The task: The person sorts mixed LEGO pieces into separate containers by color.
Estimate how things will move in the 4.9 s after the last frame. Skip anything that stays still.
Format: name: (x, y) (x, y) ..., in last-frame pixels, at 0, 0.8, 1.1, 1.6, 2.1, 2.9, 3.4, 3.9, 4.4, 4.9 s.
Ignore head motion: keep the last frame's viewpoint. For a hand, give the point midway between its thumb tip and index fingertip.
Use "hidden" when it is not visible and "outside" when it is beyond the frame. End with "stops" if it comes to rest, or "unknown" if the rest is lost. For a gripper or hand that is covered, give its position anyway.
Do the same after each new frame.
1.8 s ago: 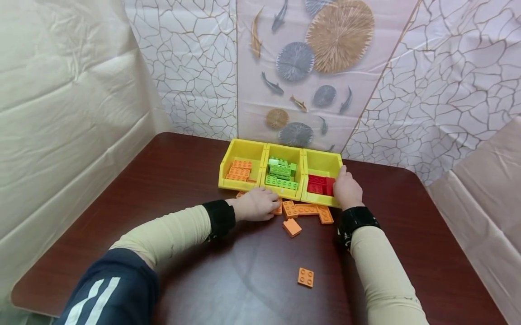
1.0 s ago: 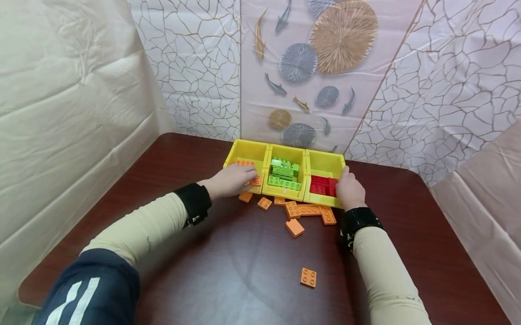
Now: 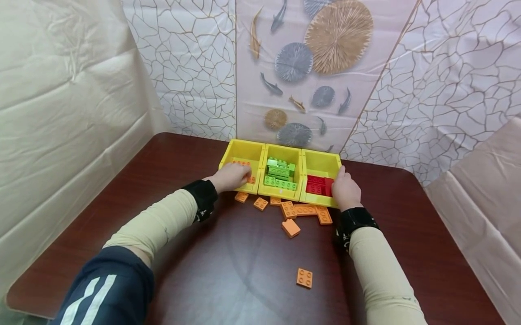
orange rectangular LEGO brick: (288, 209) (288, 209) (288, 215) (273, 199) (245, 164) (244, 165) (243, 166) (238, 166) stops
left hand: (253, 178) (290, 206) (293, 211) (278, 198) (252, 164) (250, 154) (249, 157) (289, 183) (341, 253) (346, 261)

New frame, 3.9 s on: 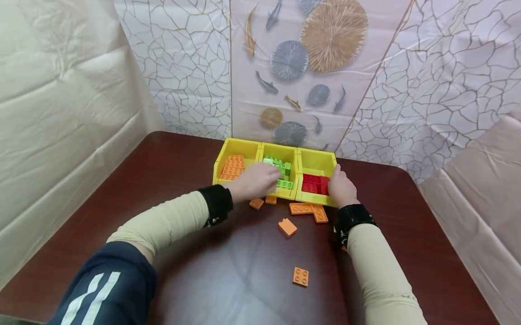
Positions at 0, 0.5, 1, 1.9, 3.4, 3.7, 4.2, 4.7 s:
orange rectangular LEGO brick: (344, 248) (344, 248) (351, 250) (313, 235) (232, 172) stops
left hand: (284, 182) (336, 252) (342, 259) (312, 231) (234, 173) (234, 173) (243, 177) (291, 218)

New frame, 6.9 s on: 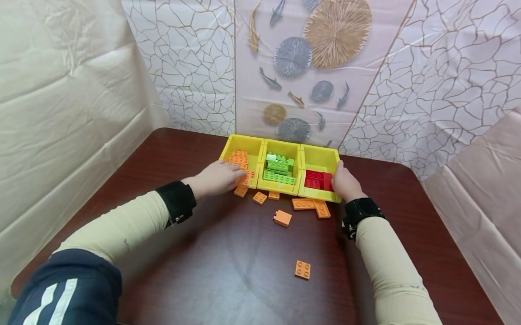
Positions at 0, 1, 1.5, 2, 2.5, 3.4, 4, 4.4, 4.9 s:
long orange LEGO plate: (242, 179) (239, 168) stops
thick square orange LEGO brick: (282, 218) (282, 218) (282, 218) (286, 220) (266, 195) (236, 159) stops
left hand: (247, 181) (247, 171) (281, 204) (291, 219) unknown

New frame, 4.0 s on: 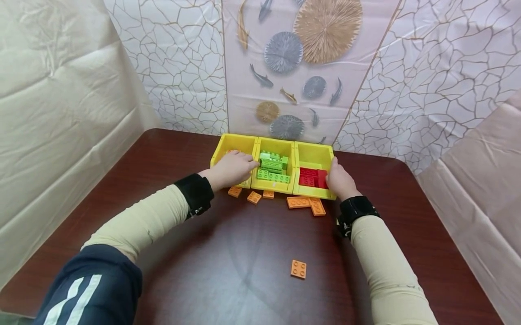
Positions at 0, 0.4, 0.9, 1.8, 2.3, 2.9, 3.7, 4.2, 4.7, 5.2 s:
long orange LEGO plate: (299, 202) (299, 202) (297, 204) (243, 177) (233, 158) (232, 159) stops
long orange LEGO plate: (317, 207) (317, 207) (317, 207) (317, 207) (317, 207) (317, 207) (318, 207) (310, 216) (267, 196) (239, 151)
left hand: (261, 171) (292, 199) (294, 207) (243, 176) (234, 159) (255, 169) (314, 207) (310, 219) (264, 197) (243, 151)

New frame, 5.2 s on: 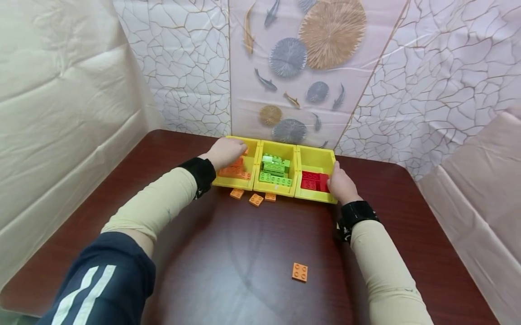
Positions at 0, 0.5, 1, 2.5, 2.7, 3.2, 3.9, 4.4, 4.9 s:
flat orange LEGO plate: hidden hidden hidden (309, 219) (287, 215) (259, 196) (233, 152) stops
left hand: (246, 154) (241, 155) (264, 165) (307, 222) (289, 219) (265, 197) (236, 153) (237, 156) (257, 199)

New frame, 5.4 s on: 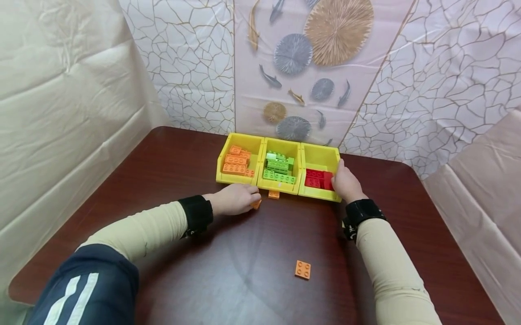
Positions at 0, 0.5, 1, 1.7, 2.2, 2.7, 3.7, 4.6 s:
small square orange LEGO plate: (256, 204) (255, 189) (248, 153) (247, 152) (248, 152) (248, 152) hidden hidden
small square orange LEGO plate: (241, 190) (241, 190) (241, 190) (241, 190) (241, 190) (243, 192) hidden (241, 154)
left hand: (260, 203) (258, 191) (252, 155) (248, 153) (253, 185) (246, 197) unknown

